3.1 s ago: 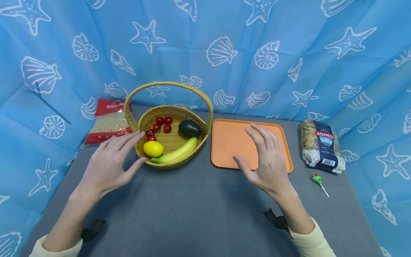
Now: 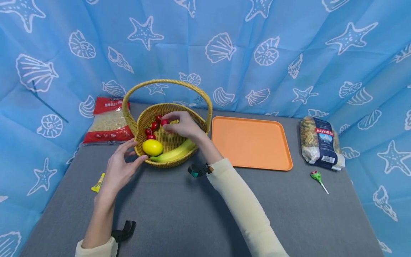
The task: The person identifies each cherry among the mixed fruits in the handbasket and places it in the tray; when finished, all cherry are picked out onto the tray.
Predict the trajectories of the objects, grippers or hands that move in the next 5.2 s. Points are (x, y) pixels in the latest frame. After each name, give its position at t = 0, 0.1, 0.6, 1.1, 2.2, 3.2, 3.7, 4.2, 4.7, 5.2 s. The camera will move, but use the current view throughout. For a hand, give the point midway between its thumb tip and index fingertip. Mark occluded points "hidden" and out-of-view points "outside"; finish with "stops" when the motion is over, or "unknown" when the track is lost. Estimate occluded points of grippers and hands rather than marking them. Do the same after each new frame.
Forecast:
red cherry: (164, 123) (166, 123) (189, 129) (225, 119) (221, 122) stops
right hand: (167, 123) (168, 123) (192, 129) (227, 121) (223, 122) (226, 117) (220, 121) (189, 126) (162, 126) (156, 129)

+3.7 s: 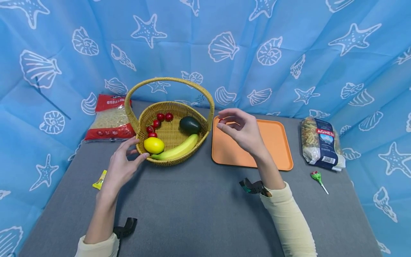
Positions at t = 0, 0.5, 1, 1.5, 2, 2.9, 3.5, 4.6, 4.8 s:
red cherry: (153, 136) (153, 136) (153, 136) (153, 136) (153, 135) (160, 123) (186, 125) (236, 123) (237, 123)
right hand: (223, 120) (191, 125) (164, 124) (158, 127) (154, 133) (160, 125) (188, 126) (239, 123) (239, 123)

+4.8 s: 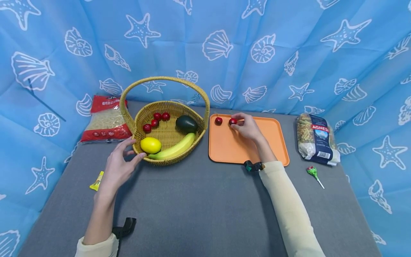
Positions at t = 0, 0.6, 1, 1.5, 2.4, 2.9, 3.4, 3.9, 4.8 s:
red cherry: (147, 128) (147, 128) (147, 128) (147, 128) (147, 128) (147, 128) (147, 128) (147, 131) (155, 127)
right hand: (235, 121) (235, 120) (236, 117) (229, 116) (176, 120) (156, 118) (149, 126) (150, 131) (158, 129)

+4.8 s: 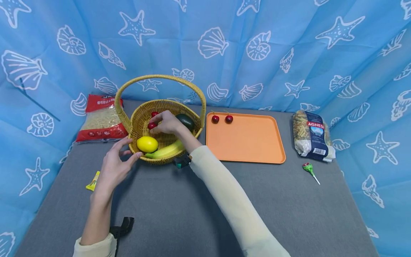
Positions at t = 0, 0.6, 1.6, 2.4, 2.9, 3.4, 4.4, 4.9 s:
red cherry: (152, 126) (157, 115) (235, 114) (245, 117) (242, 119) stops
right hand: (154, 128) (159, 116) (234, 113) (246, 117) (244, 119) (244, 119) (221, 117) (187, 125)

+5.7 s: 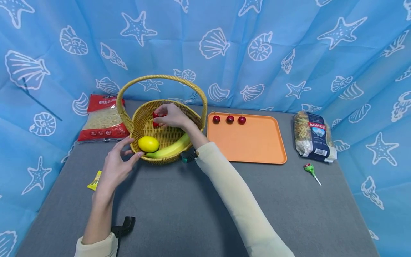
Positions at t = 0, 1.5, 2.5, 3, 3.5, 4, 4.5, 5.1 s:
red cherry: (155, 124) (164, 126) (225, 129) (222, 131) (218, 132) stops
right hand: (159, 117) (166, 127) (225, 129) (224, 131) (221, 132) (218, 136) (222, 130) (209, 128)

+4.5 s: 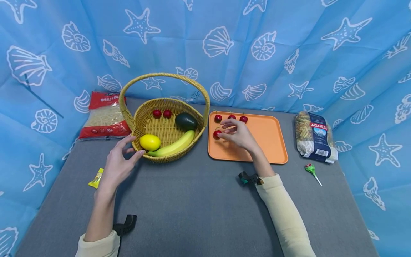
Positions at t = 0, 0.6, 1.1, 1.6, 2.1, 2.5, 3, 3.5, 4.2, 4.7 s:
red cherry: (157, 114) (157, 114) (157, 114) (157, 114) (156, 114) (156, 115) (155, 119) (151, 124) (165, 118) (204, 124)
right hand: (224, 130) (212, 127) (171, 118) (162, 111) (156, 115) (156, 116) (155, 120) (151, 125) (166, 119) (206, 128)

